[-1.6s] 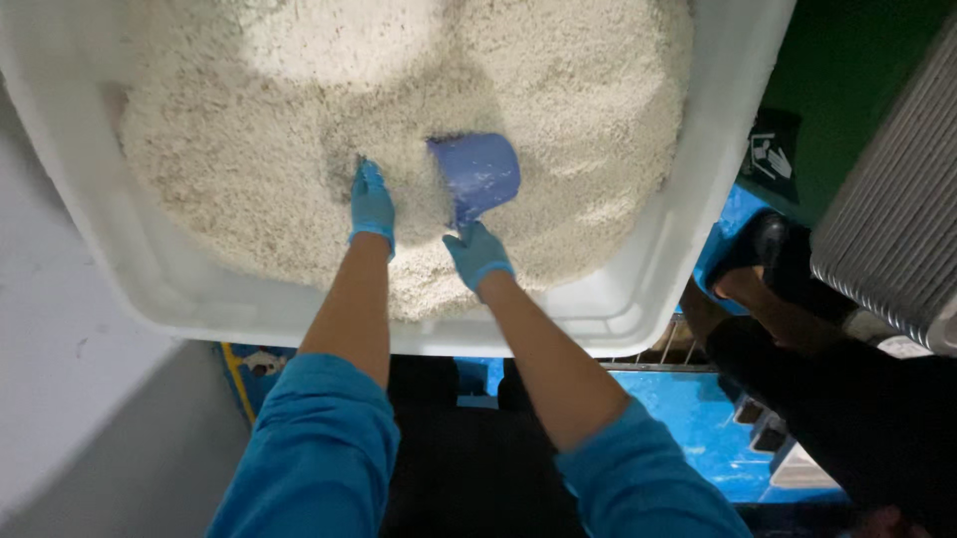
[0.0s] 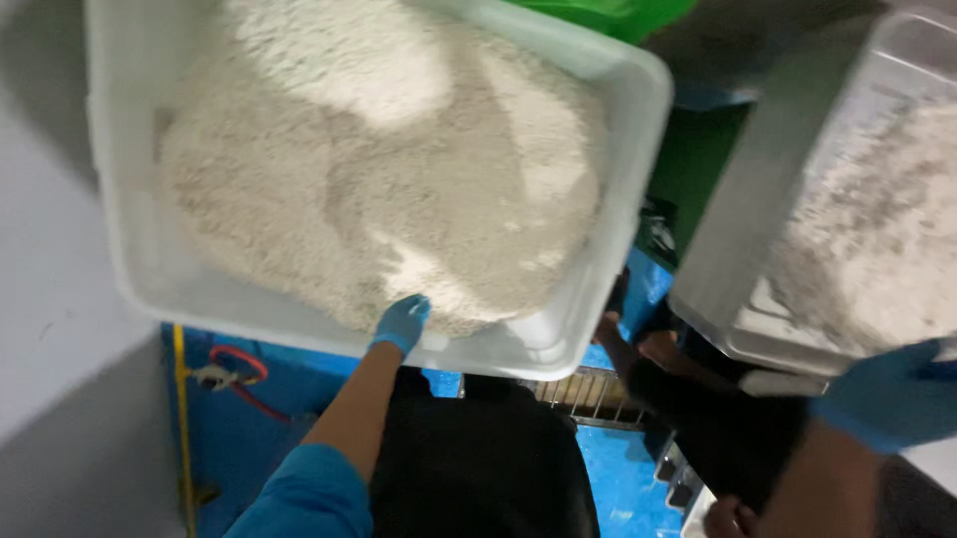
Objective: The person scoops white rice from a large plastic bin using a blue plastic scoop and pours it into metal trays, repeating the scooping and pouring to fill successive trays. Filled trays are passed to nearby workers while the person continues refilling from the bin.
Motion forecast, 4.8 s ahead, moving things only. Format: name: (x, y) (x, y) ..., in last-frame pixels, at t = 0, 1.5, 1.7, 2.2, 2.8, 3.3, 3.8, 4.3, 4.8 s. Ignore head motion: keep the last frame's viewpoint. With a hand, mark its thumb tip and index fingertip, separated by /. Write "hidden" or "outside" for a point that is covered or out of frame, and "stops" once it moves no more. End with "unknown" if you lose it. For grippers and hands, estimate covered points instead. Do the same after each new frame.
blue plastic scoop: hidden (410, 230) (420, 251) (439, 296) (879, 263) outside (869, 236) (473, 238) (406, 264)
left hand: (437, 292)/(429, 287) (354, 205)/(356, 191) (376, 255)/(380, 233) (363, 250)/(365, 235) (395, 305)/(399, 304) (434, 310)/(433, 303) (405, 293)/(391, 279) (323, 225)/(295, 210) (379, 246)/(374, 232)
right hand: (839, 341)/(908, 341) (415, 270)/(412, 285) (436, 295)/(430, 312) (472, 353)/(461, 373) (790, 350)/(780, 342) (943, 305)/outside (750, 301)/(790, 288) (432, 258)/(459, 248) (417, 291)/(410, 316)

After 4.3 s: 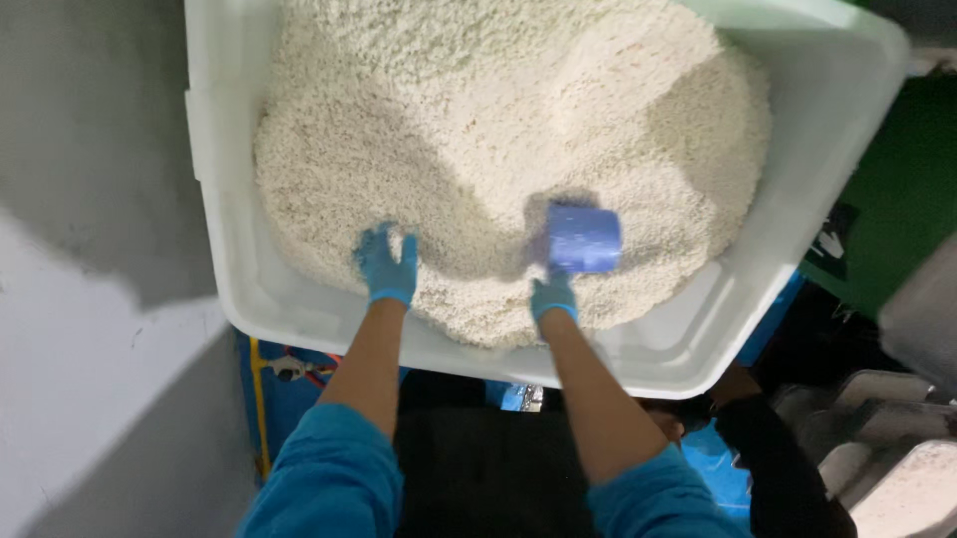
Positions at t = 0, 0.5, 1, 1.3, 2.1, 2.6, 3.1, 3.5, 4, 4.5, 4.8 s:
blue plastic scoop: (580, 239) (512, 271) (565, 310) (728, 398) outside outside (592, 188) (532, 246) (557, 269) outside outside
left hand: (419, 227)/(385, 209) (484, 252)/(472, 233) (461, 264)/(459, 250) (477, 260)/(470, 254) (536, 295)/(528, 291) (476, 304)/(475, 258) (434, 172)/(401, 143) (414, 178)/(444, 183) (429, 219)/(442, 235) (505, 275)/(502, 273) (522, 296)/(519, 298)
right hand: (535, 262)/(561, 248) (528, 303)/(515, 327) (622, 378)/(594, 391) (790, 516)/(749, 504) outside outside (542, 213)/(560, 197) (539, 297)/(527, 302) (575, 347)/(565, 348) outside outside

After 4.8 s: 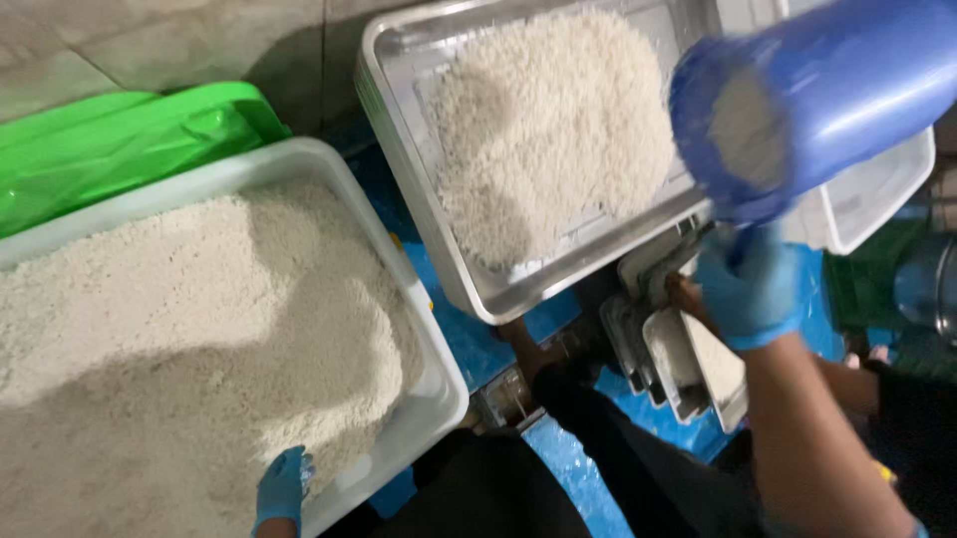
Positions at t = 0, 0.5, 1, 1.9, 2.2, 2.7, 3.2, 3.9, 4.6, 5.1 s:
blue plastic scoop: (808, 102) (622, 172) (325, 248) (335, 417) (313, 435) (283, 452) (332, 443) (471, 305) (658, 39) (528, 128)
left hand: (299, 438)/(309, 437) (314, 410)/(315, 406) (108, 505)/(53, 521) (244, 448)/(253, 446) (265, 436)/(261, 425) (187, 435)/(185, 416) (291, 437)/(288, 426) (273, 420)/(278, 416) (340, 414)/(342, 410) (278, 423)/(266, 423)
right hand: (693, 248)/(725, 220) (524, 256)/(537, 251) (365, 300)/(367, 284) (327, 464)/(349, 466) (341, 449)/(353, 465) (348, 462)/(337, 467) (391, 462)/(394, 489) (532, 375)/(487, 358) (620, 140)/(646, 112) (501, 239)/(523, 214)

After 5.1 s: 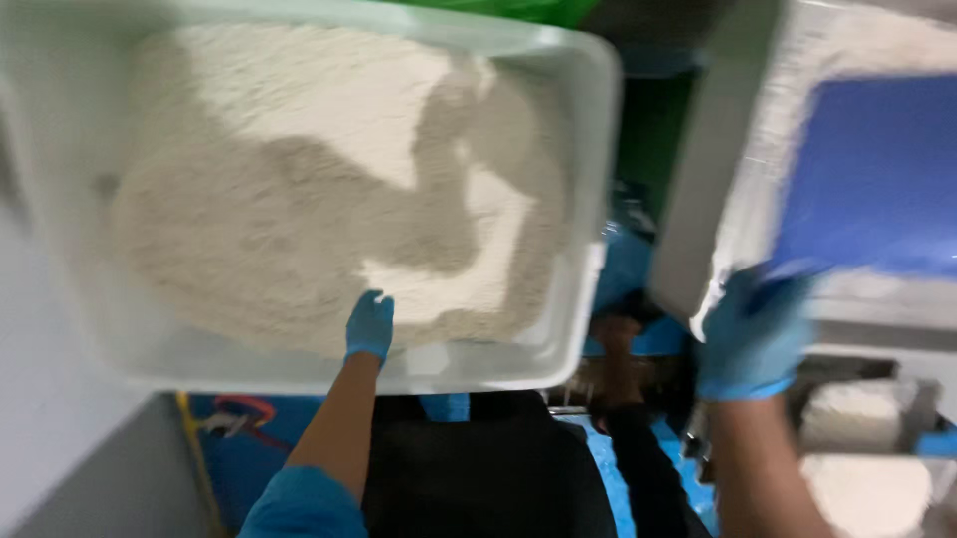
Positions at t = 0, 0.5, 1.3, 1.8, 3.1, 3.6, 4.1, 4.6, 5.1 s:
blue plastic scoop: (875, 176) (482, 234) (372, 303) (403, 327) outside (650, 264) (414, 212) (420, 270) (422, 254)
left hand: (392, 292)/(381, 286) (220, 241)/(177, 231) (328, 307)/(330, 291) (328, 282)/(329, 269) (431, 310)/(430, 307) (364, 307)/(358, 302) (296, 211)/(271, 197) (292, 242)/(332, 238) (317, 253)/(331, 255)
right hand: (734, 270)/(778, 260) (463, 277)/(474, 258) (396, 333)/(394, 357) (448, 369)/(438, 398) outside (600, 308)/(614, 291) (376, 241)/(397, 230) (443, 327)/(442, 330) (443, 334)/(457, 319)

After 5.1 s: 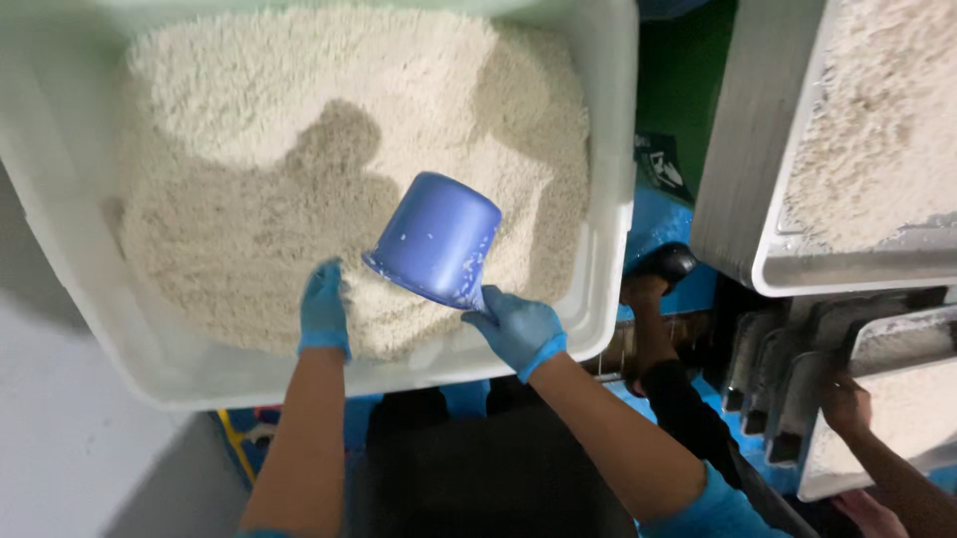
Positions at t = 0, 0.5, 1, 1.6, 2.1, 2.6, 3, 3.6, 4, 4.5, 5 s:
blue plastic scoop: (437, 241) (447, 297) outside outside (492, 106) (413, 200) (387, 242) (443, 304) (512, 334) outside outside
left hand: (328, 252)/(343, 253) (333, 243)/(357, 249) (435, 282)/(430, 269) (451, 305)/(448, 297) (276, 244)/(238, 227) (237, 207)/(213, 214) (309, 244)/(312, 239) (364, 277)/(360, 259) (387, 272)/(394, 268) (428, 299)/(431, 295) (446, 307)/(446, 305)
right hand: (469, 320)/(481, 302) (500, 374)/(487, 384) outside (862, 242)/outside (489, 180)/(501, 146) (382, 250)/(404, 236) (391, 284)/(397, 300) (493, 347)/(485, 367) (610, 411)/(559, 405) (936, 272)/(932, 269) outside

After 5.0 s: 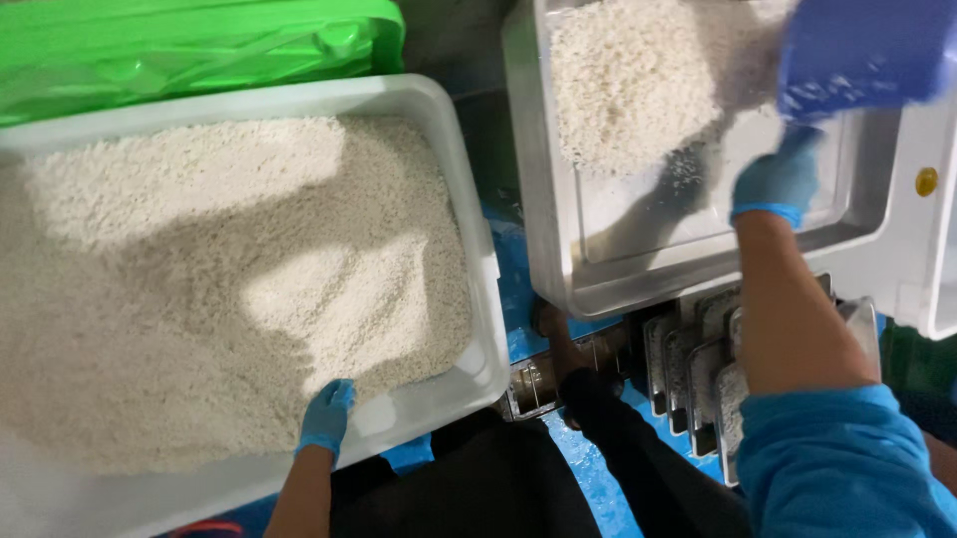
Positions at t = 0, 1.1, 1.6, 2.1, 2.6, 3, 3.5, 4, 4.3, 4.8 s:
blue plastic scoop: (864, 52) (321, 321) (292, 376) (334, 390) (546, 350) (852, 190) (900, 142) (400, 308) (318, 366) (296, 379)
left hand: (350, 378)/(353, 374) (212, 362)/(202, 357) (238, 389)/(236, 377) (245, 384)/(247, 371) (304, 399)/(315, 404) (345, 370)/(341, 361) (328, 374)/(325, 371) (227, 396)/(205, 392) (246, 388)/(238, 387) (216, 406)/(250, 393)
right hand: (776, 155)/(821, 121) (304, 377)/(314, 342) (315, 401)/(328, 421) (385, 424)/(388, 446) (608, 448)/(576, 427) (746, 288)/(769, 282) (807, 237)/(872, 224) (402, 371)/(410, 350) (294, 419)/(315, 382) (342, 426)/(351, 413)

